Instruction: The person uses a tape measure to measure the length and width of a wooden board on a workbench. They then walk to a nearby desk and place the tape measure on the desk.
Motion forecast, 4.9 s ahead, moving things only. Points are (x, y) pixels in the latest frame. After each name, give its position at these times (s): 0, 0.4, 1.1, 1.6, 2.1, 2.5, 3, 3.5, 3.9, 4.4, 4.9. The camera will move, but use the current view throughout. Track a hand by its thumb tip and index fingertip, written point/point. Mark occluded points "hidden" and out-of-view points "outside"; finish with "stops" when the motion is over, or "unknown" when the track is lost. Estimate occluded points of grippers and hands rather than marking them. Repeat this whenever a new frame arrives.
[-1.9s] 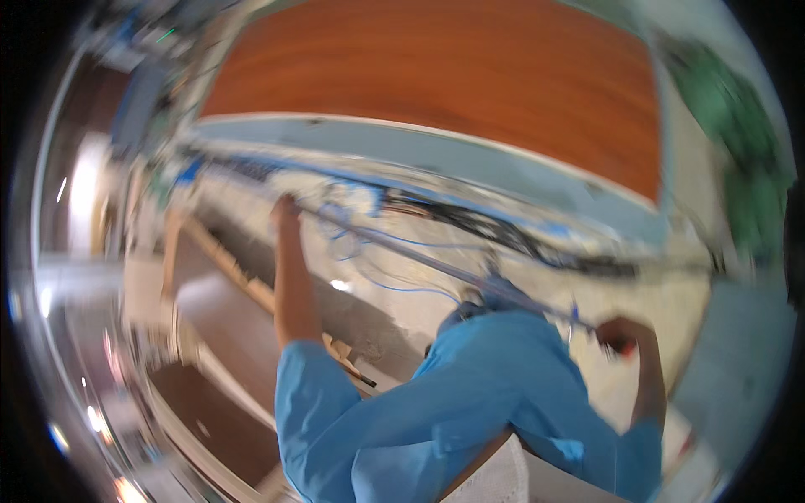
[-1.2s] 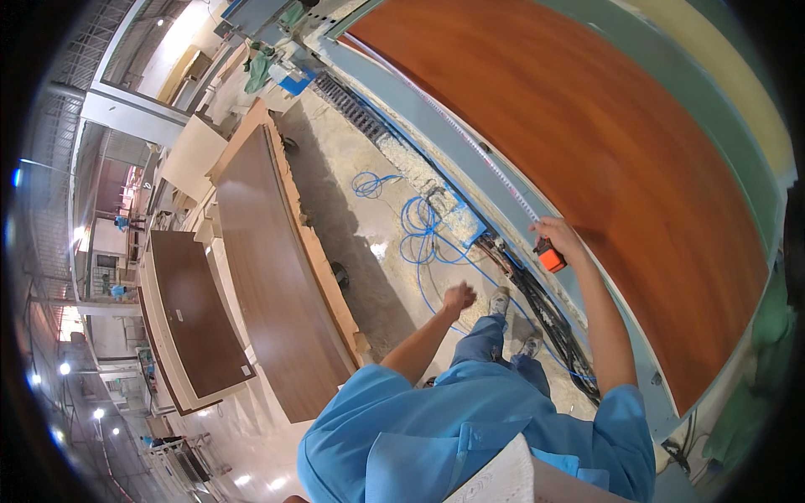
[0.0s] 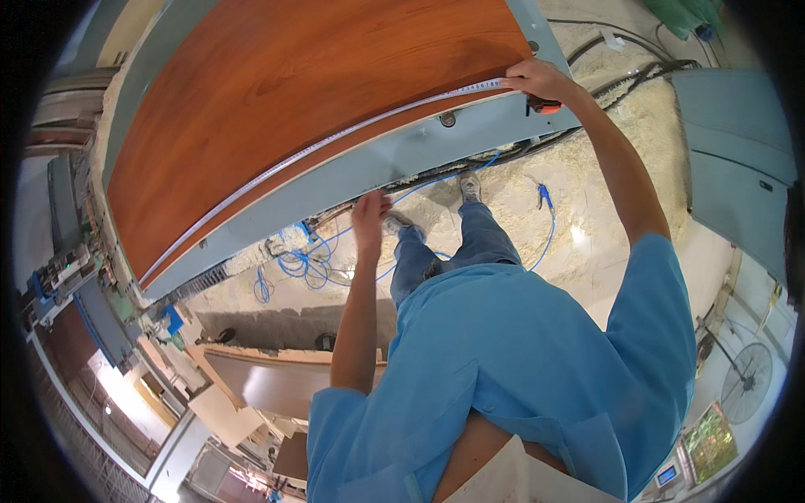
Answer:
orange and black tape measure: (545, 102) (545, 103) (568, 97) (572, 97) (572, 97) (571, 95) (565, 98) (566, 99) (566, 97) (558, 86) (551, 78)
left hand: (375, 194)/(382, 193) (454, 159)/(448, 145) (520, 132)/(505, 103) (542, 129)/(525, 97) (548, 123)/(526, 90) (548, 123)/(523, 87) (544, 128)/(520, 88) (550, 126)/(521, 87) (549, 117)/(518, 84) (508, 149)/(498, 135) (487, 350)/(498, 349)
right hand: (506, 84)/(520, 86) (507, 84)/(520, 81) (528, 75)/(547, 84) (535, 75)/(549, 83) (537, 77)/(548, 84) (542, 80)/(550, 85) (536, 81)/(547, 87) (535, 80)/(546, 85) (539, 82)/(546, 86) (528, 72)/(535, 71) (524, 66)/(524, 67)

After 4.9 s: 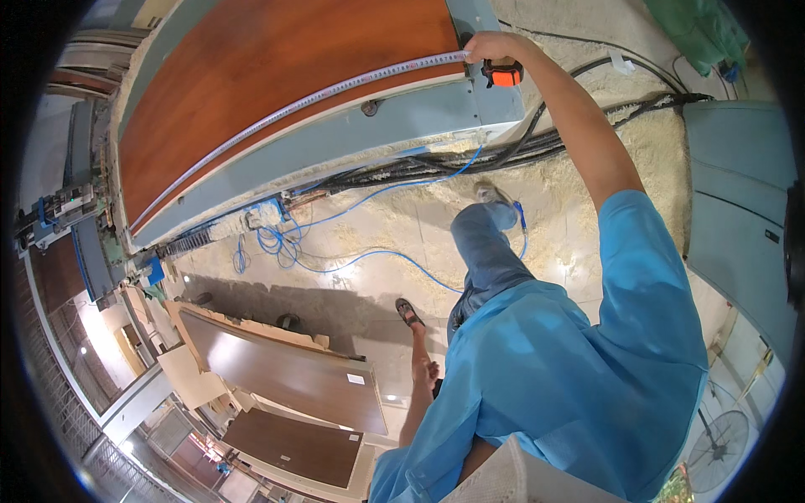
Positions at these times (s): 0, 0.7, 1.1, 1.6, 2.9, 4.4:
left hand: (420, 358)/(431, 360) (432, 248)/(436, 244) (445, 276)/(447, 277) (448, 255)/(451, 253) (443, 259)/(447, 257) (444, 250)/(448, 249)

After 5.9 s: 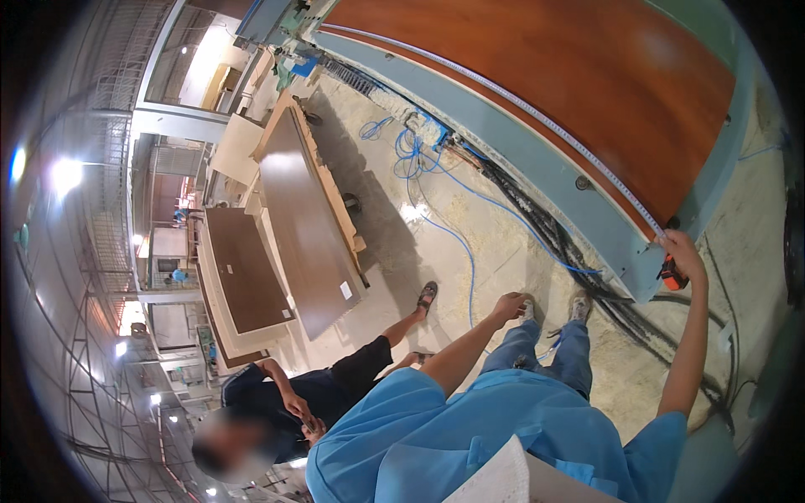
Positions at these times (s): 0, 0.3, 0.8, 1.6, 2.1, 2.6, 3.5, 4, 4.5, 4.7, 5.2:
orange and black tape measure: (673, 274) (673, 261) (676, 270) (661, 274) (660, 275) (660, 275) (659, 277) (666, 296) (672, 304) (668, 301) (661, 309)
left hand: (526, 295)/(526, 297) (527, 294)/(528, 297) (525, 301)/(527, 295) (514, 292)/(515, 293) (513, 295)/(514, 296) (514, 293)/(515, 295) (518, 286)/(519, 286) (548, 166)/(554, 172) (516, 113)/(520, 118) (512, 114)/(515, 118) (512, 120)/(515, 123)
right hand: (661, 239)/(665, 247) (660, 225)/(658, 232) (663, 232)/(661, 237) (652, 235)/(650, 243) (650, 238)/(653, 249) (649, 237)/(651, 247) (649, 243)/(646, 247) (656, 264)/(652, 272) (663, 273)/(657, 282) (659, 269)/(654, 277) (655, 273)/(652, 282)

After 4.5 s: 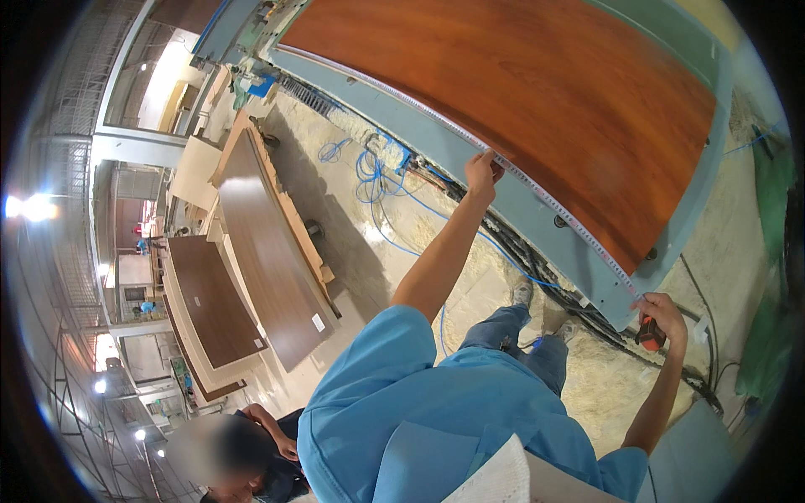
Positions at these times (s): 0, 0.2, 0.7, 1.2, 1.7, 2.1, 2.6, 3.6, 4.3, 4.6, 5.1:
orange and black tape measure: (650, 333) (646, 329) (639, 333) (629, 375) (612, 348) (601, 323) (671, 257) (710, 169) (715, 155) (711, 149) (720, 147)
left hand: (490, 148)/(493, 154) (485, 150)/(488, 153) (484, 154)/(487, 156) (473, 149)/(476, 150) (471, 118)/(481, 122) (449, 130)/(457, 131) (575, 175)/(572, 172) (617, 177)/(601, 161) (613, 177)/(596, 161) stops
right hand: (641, 303)/(635, 310) (636, 298)/(631, 305) (633, 302)/(630, 309) (619, 347)/(613, 349) (606, 313)/(599, 318) (608, 292)/(600, 303) (653, 230)/(646, 241) (695, 143)/(693, 152) (699, 130)/(698, 140) (694, 122)/(693, 133) (709, 123)/(707, 130)

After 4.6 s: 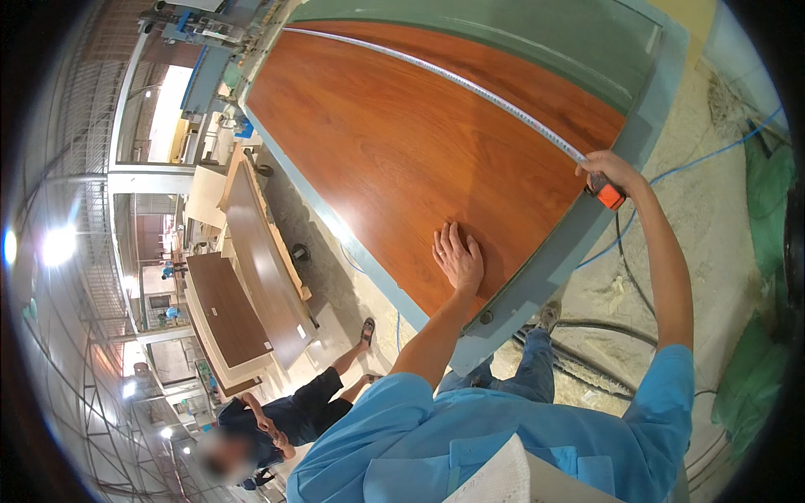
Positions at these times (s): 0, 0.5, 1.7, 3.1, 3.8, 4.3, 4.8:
orange and black tape measure: (608, 191) (642, 178) (657, 174) (658, 175) (661, 173) (667, 170) (661, 184)
right hand: (581, 162)/(581, 174) (623, 150)/(623, 158) (639, 141)/(641, 150) (640, 140)/(643, 147) (647, 142)/(648, 147) (653, 138)/(656, 146) (644, 151)/(648, 160)

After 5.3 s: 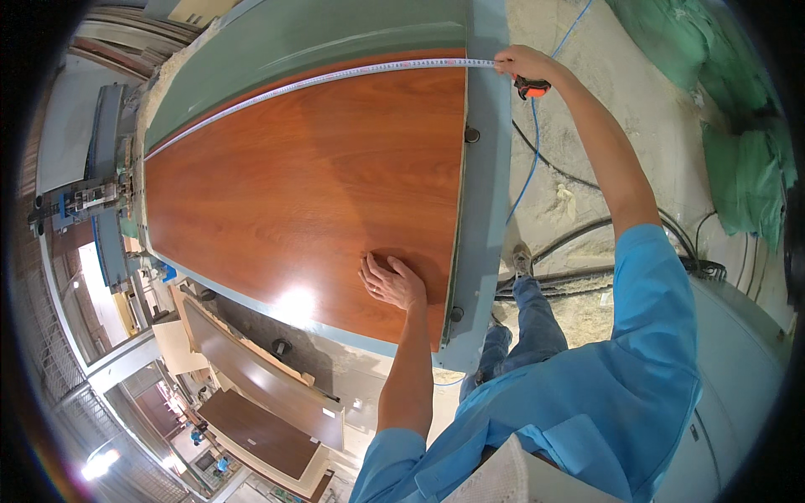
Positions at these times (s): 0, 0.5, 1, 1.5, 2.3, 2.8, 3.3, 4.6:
orange and black tape measure: (532, 87) (535, 86) (512, 269) (501, 367) (508, 372) (518, 352) (515, 333) (514, 332)
left hand: (391, 258)/(368, 255) (393, 256)/(369, 253) (369, 262)/(361, 253) (333, 300)/(338, 297) (340, 317)/(345, 314) (348, 318)/(351, 305) (388, 358)/(392, 352) (404, 365)/(408, 361)
right hand: (498, 65)/(506, 72) (499, 64)/(508, 69) (476, 251)/(479, 255) (476, 345)/(477, 346) (486, 351)/(488, 351) (490, 335)/(500, 333) (487, 317)/(496, 317) (487, 317)/(492, 313)

